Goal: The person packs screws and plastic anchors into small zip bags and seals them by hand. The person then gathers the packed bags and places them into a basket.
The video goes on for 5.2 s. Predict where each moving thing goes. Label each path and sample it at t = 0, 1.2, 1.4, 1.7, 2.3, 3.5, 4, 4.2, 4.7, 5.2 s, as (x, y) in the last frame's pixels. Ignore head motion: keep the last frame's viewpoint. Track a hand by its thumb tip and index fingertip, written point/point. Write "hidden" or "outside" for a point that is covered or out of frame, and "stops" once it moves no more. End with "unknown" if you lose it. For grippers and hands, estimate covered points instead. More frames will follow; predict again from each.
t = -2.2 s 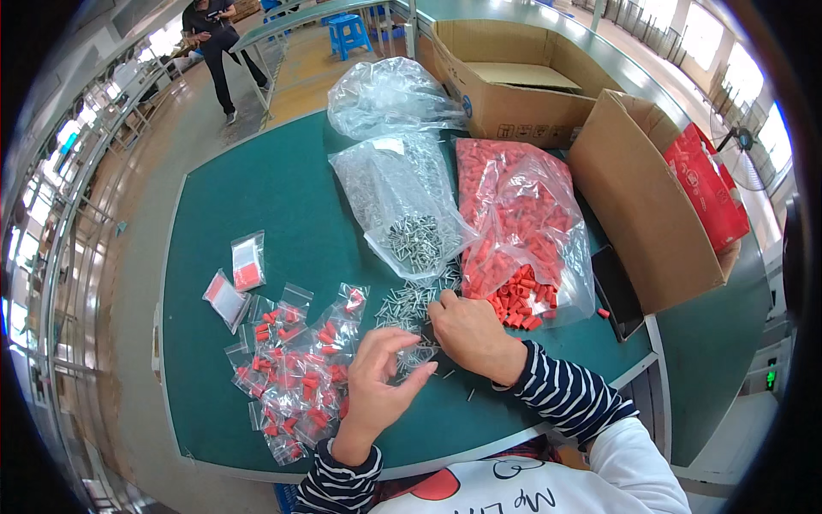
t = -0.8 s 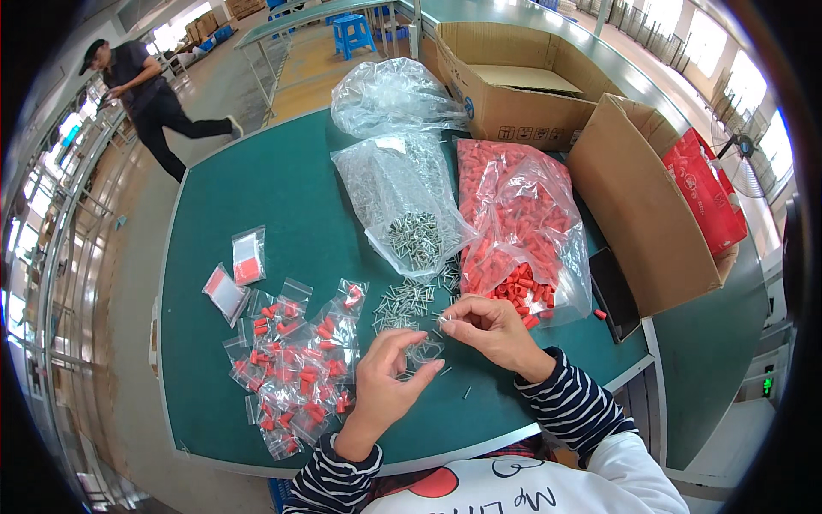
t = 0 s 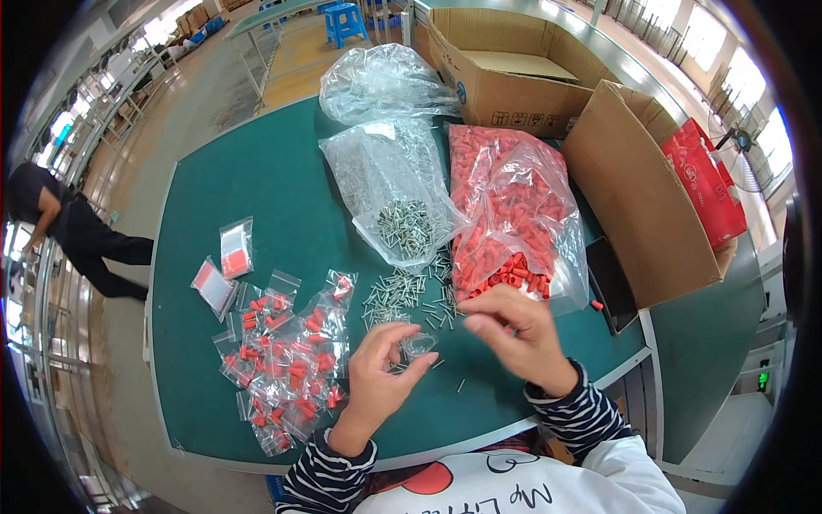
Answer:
small clear zip bag: (415, 348) (432, 358) (431, 353) (430, 351) (428, 354) (438, 354) (439, 360) (442, 344) hidden hidden
small clear zip bag: hidden hidden hidden hidden hidden hidden hidden hidden (415, 328) (426, 341)
red plastic anchors: hidden hidden (493, 308) (454, 342) (429, 353) (443, 359) (440, 365) hidden hidden hidden
left hand: (430, 356)/(415, 330) (446, 369)/(433, 338) (446, 366)/(432, 335) (444, 366)/(429, 330) (443, 365)/(428, 332) (419, 352)/(415, 346) (432, 358)/(429, 348) (432, 348)/(430, 341) (399, 333)/(418, 307) (414, 336)/(427, 318)
right hand: (469, 328)/(463, 309) (506, 316)/(506, 307) (502, 318)/(501, 308) (462, 354)/(458, 338) (459, 353)/(455, 332) (448, 347)/(446, 344) (445, 356)/(446, 353) (449, 344)/(450, 341) (422, 338)/(416, 317) (432, 342)/(430, 332)

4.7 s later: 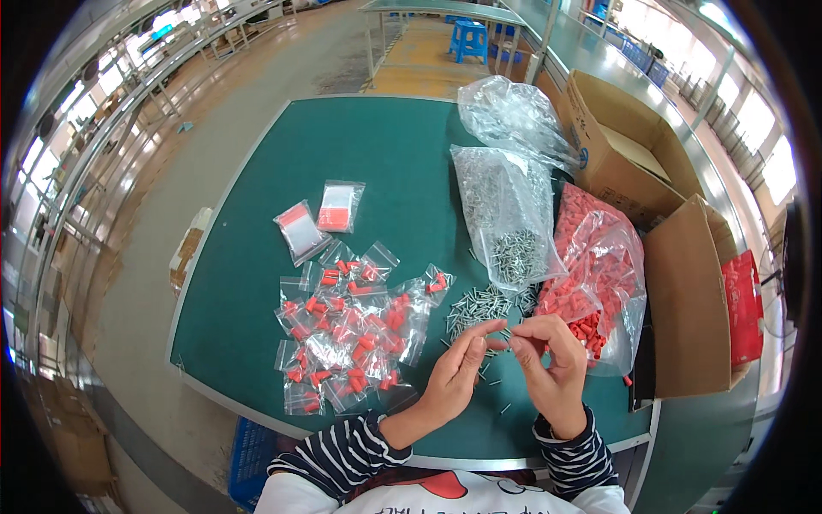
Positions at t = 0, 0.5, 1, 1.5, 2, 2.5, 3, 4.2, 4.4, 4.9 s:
small clear zip bag: (500, 342) (496, 357) (500, 364) (494, 377) (489, 365) (486, 365) (483, 365) (481, 377) (478, 373) (479, 369)
left hand: (481, 342)/(499, 326) (489, 349)/(500, 339) (474, 343)/(486, 331) (489, 367)/(496, 355) (482, 368)/(475, 363) (481, 370)/(483, 359) (469, 358)/(467, 356) (486, 399)/(494, 366) (486, 389)/(489, 359) (487, 387)/(490, 356)
right hand: (508, 352)/(513, 331) (500, 360)/(502, 351) (517, 352)/(522, 334) (506, 366)/(511, 341) (506, 368)/(506, 357) (499, 367)/(504, 361) (493, 372)/(501, 366) (506, 399)/(499, 384) (517, 355)/(518, 341) (502, 345)/(506, 338)

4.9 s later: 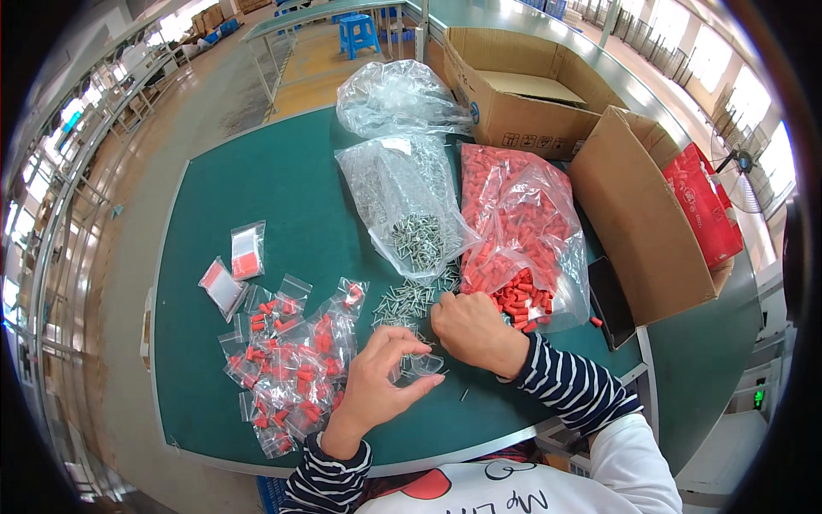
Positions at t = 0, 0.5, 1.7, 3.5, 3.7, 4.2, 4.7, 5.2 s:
small clear zip bag: (420, 366) (421, 359) (438, 370) (446, 364) (449, 373) (317, 366) hidden hidden
red plastic anchors: hidden hidden (502, 334) hidden hidden (310, 375) hidden hidden
left hand: (436, 380)/(425, 351) (436, 372)/(423, 341) (451, 383)/(439, 354) (437, 371)/(433, 363) (441, 375)/(440, 365) (419, 356)/(434, 338) (430, 357)/(445, 331) (439, 362)/(439, 352)
right hand: (444, 331)/(446, 323) (437, 346)/(438, 339) (509, 344)/(504, 330) (461, 365)/(463, 359) (459, 371)/(460, 367) (416, 370)/(403, 348) (444, 362)/(446, 354) (460, 355)/(457, 350)

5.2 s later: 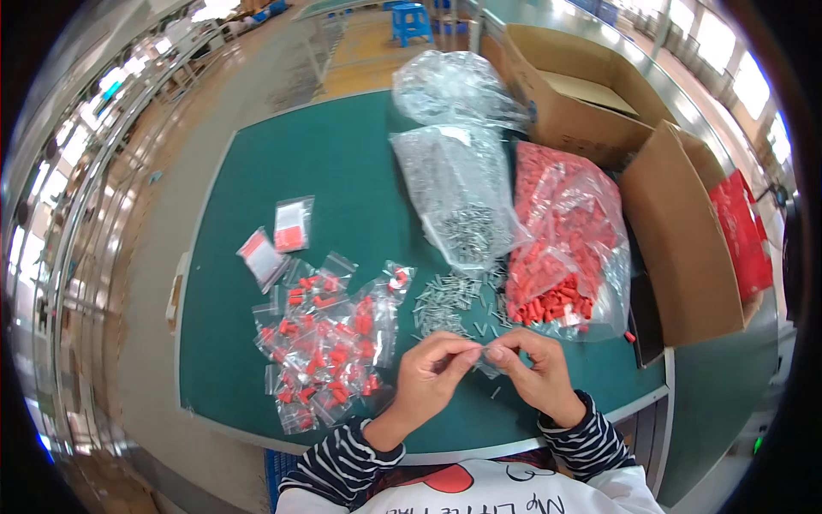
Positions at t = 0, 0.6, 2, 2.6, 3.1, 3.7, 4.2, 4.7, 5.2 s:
small clear zip bag: (488, 361) (467, 364) (484, 383) (463, 360) (477, 384) (474, 364) (471, 362) (474, 363) (477, 370)
pinch of silver screws: hidden hidden hidden hidden hidden (481, 319) (481, 346) hidden hidden
left hand: (473, 357)/(474, 346) (469, 372)/(460, 371) (485, 401)/(493, 358) (470, 374)/(469, 340) (485, 396)/(493, 366) (481, 381)/(483, 345) (478, 376)/(475, 336) (478, 379)/(477, 339) (476, 380)/(482, 343)
right hand: (494, 351)/(492, 346) (478, 370)/(478, 364) (494, 402)/(485, 385) (502, 375)/(492, 354) (463, 313)/(466, 305) (494, 321)/(486, 312) (494, 348)/(484, 332) (525, 348)/(512, 330) (520, 382)/(517, 366)

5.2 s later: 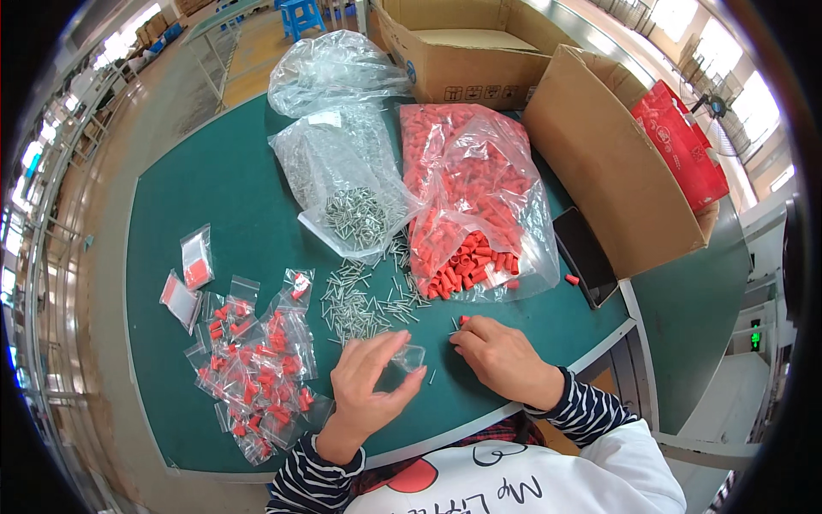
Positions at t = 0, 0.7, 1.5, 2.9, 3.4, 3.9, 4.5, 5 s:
red plastic anchors: (465, 319) (465, 316) (466, 314) hidden (399, 356) (396, 350) (402, 355) (411, 354)
right hand: (464, 357)/(456, 341) (451, 346)/(454, 341) (472, 330)/(469, 313) (431, 368)/(412, 343) (430, 368)/(416, 338) (474, 359)/(471, 332) (507, 382)/(505, 355) (459, 374)/(454, 356)

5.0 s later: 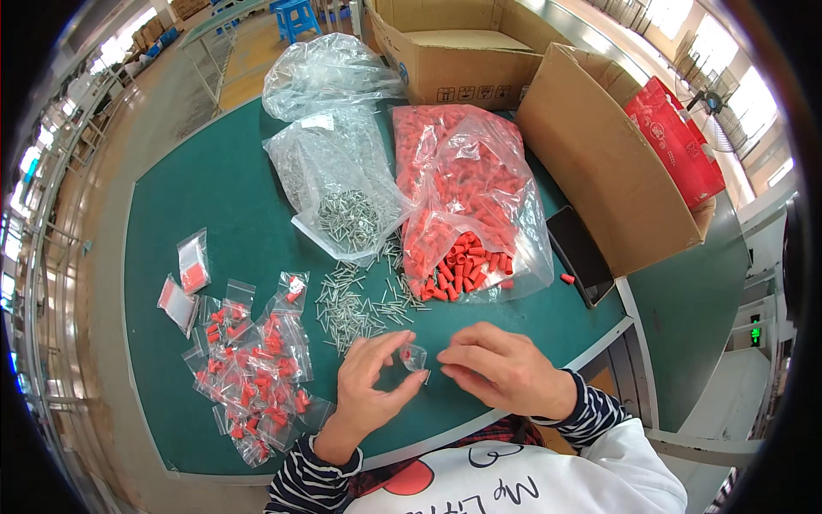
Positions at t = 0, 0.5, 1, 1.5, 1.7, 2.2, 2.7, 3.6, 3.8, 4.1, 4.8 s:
small clear zip bag: hidden hidden hidden hidden hidden hidden hidden (419, 357) (417, 359) (397, 346) (427, 350)
left hand: (419, 376)/(408, 333) (424, 374)/(402, 338) (400, 364)/(394, 352) (397, 363)/(394, 354) (398, 362)/(394, 354) (383, 349)/(388, 339) (374, 351)/(375, 306) (402, 352)/(404, 335) (396, 356)/(397, 342) (399, 357)/(389, 354) (421, 357)/(418, 347)
right hand: (454, 375)/(448, 356) (442, 364)/(431, 339) (421, 365)/(418, 352) (423, 357)/(423, 347) (425, 354)/(425, 346) (416, 336)/(414, 332) (389, 373)/(372, 346) (413, 336)/(417, 320) (409, 344)/(411, 323) (423, 342)/(423, 330) (437, 355)/(436, 350)

